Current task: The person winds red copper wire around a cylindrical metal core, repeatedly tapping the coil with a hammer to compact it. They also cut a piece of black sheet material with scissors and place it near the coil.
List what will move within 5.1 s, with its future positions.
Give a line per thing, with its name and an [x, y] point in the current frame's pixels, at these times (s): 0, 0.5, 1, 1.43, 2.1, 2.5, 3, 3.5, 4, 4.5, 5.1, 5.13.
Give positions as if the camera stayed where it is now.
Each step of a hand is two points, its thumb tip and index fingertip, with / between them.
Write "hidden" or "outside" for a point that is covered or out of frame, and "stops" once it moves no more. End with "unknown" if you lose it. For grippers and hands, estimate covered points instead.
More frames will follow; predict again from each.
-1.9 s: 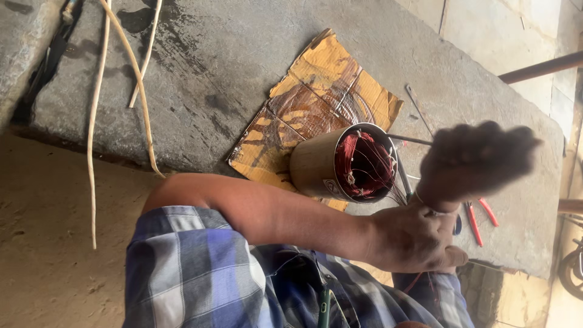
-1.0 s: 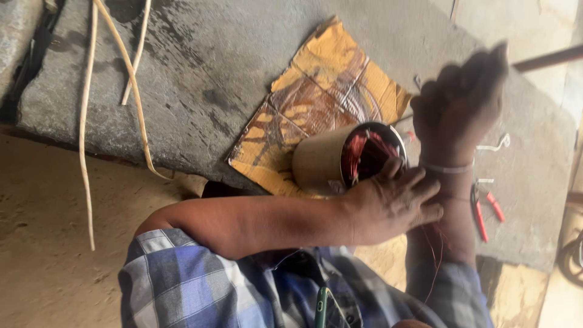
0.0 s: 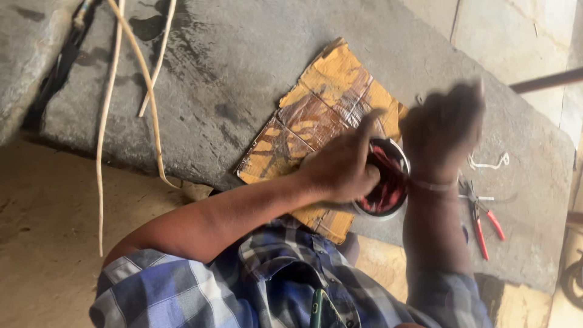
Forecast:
green-handled screwdriver: [388, 136] [380, 131] [390, 129] [403, 146] [409, 160] [412, 167] [415, 175] [410, 177] hidden hidden [479, 147] [472, 147]
left hand: [366, 171]/[374, 112] [360, 171]/[371, 112] [358, 168]/[369, 117] [361, 169]/[382, 127] [367, 160]/[392, 128] [367, 159]/[389, 123] [367, 160]/[389, 122] [364, 161]/[386, 123] [357, 134]/[367, 114] [351, 136]/[366, 114] [351, 132]/[358, 114] [350, 132]/[358, 114]
right hand: [484, 78]/[452, 118] [445, 52]/[426, 96] [459, 53]/[441, 97] [482, 100]/[453, 129] [463, 180]/[435, 193] [504, 181]/[460, 193] [510, 178]/[468, 197] [494, 191]/[454, 202] [489, 159]/[451, 173] [439, 163]/[425, 176] [573, 178]/[550, 162] [554, 177]/[531, 162]

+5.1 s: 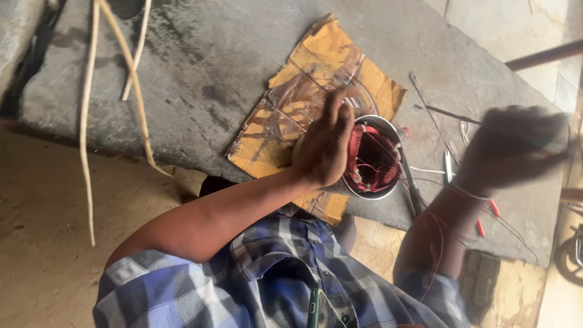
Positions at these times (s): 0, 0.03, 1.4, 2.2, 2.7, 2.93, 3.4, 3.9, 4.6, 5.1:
green-handled screwdriver: [474, 122] [467, 123] [412, 152] stops
smartphone in a green case: [313, 308] [313, 308] hidden [247, 207] [253, 195] [250, 202] [274, 259] [262, 307] [249, 303] [257, 282]
left hand: [343, 107]/[350, 90] [342, 107]/[350, 90] [335, 140]/[366, 68] [180, 173]/[260, 171] [198, 157]/[268, 144] [201, 169]/[269, 147] [285, 266]/[321, 227] [271, 300]/[285, 274] [259, 280]/[265, 256] [341, 95]/[352, 62]
right hand: [568, 148]/[545, 133] [548, 149]/[526, 135] outside [286, 250]/[257, 194] [280, 243]/[263, 190] [292, 227]/[266, 184] [328, 244]/[265, 243] outside/[299, 315] outside/[301, 313] [400, 145]/[379, 119]

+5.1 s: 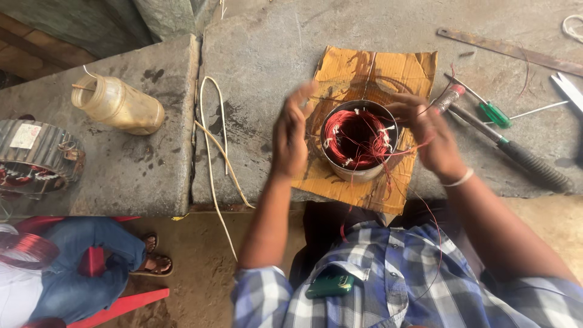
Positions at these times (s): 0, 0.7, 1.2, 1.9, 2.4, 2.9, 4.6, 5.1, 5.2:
metal cylinder stator with red copper windings: [359, 139] [358, 139] [381, 144] [417, 156] [422, 151] [416, 147] hidden hidden hidden
left hand: [296, 113]/[311, 83] [326, 69]/[349, 59] [340, 90]/[379, 86] [437, 110]/[451, 103] [440, 127]/[456, 117] [434, 131]/[453, 121] unknown
right hand: [421, 111]/[396, 99] [395, 124]/[366, 118] [412, 110]/[365, 118] [408, 122]/[386, 134] [426, 114]/[393, 134] [429, 111]/[388, 135] [421, 105]/[376, 98] [417, 106]/[372, 101] [418, 106]/[372, 101]

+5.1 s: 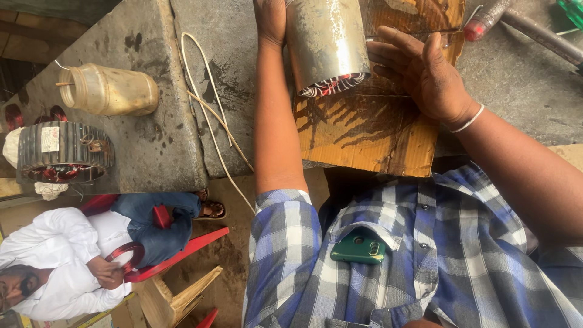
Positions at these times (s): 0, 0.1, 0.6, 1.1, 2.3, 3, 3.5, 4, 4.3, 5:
metal cylinder stator with red copper windings: hidden hidden [340, 26] [354, 94] [359, 104] [351, 113] [356, 107] [365, 100] stops
right hand: [440, 39]/[380, 30] [441, 38]/[381, 30] [463, 27]/[393, 20] [454, 27]/[375, 44] [404, 35]/[372, 68] [385, 38]/[354, 69] [389, 39]/[355, 67] [397, 31]/[364, 59] stops

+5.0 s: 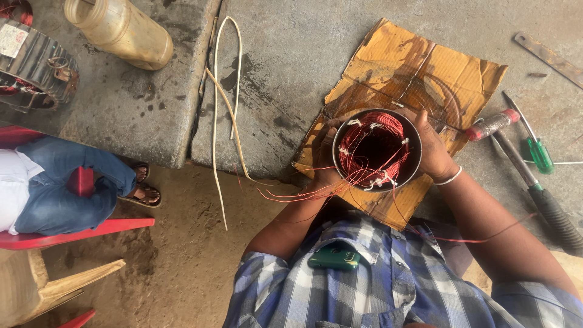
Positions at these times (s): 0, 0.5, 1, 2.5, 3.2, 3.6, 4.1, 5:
metal cylinder stator with red copper windings: [376, 150] [374, 151] [375, 150] [367, 166] [362, 150] [363, 151] [360, 152] [374, 150]
left hand: [330, 130]/[349, 122] [336, 128]/[354, 114] [369, 134]/[379, 99] [369, 162]/[368, 148] [353, 120]/[359, 108] [360, 142]/[358, 117] [352, 130]/[359, 116] [368, 120]/[366, 102]
right hand: [425, 110]/[383, 120] [424, 111]/[380, 121] [422, 111]/[378, 115] [402, 114]/[368, 125] [400, 113]/[372, 118] [402, 116]/[373, 123] [400, 117]/[376, 128] [386, 118]/[377, 105]

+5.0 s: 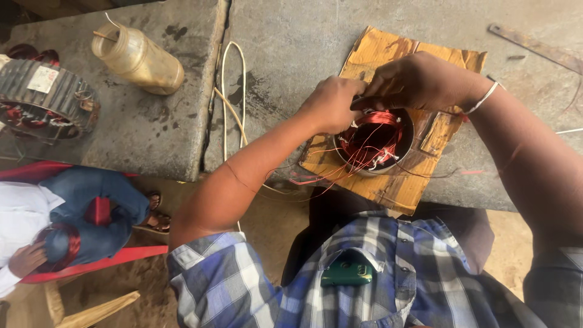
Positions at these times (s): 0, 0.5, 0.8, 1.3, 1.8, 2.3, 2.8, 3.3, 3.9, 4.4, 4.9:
left hand: [366, 114]/[362, 98] [364, 155]/[357, 102] [369, 134]/[361, 99] [364, 126]/[367, 103] [363, 124]/[368, 97] [363, 119]/[367, 99] [355, 124]/[361, 104] [353, 136]/[359, 106] [335, 136]/[346, 140] [356, 93]/[357, 96] unknown
right hand: [381, 107]/[372, 97] [404, 171]/[372, 93] [382, 175]/[368, 99] [379, 131]/[370, 105] [384, 119]/[374, 106] [400, 120]/[388, 113] [401, 82]/[405, 71] unknown

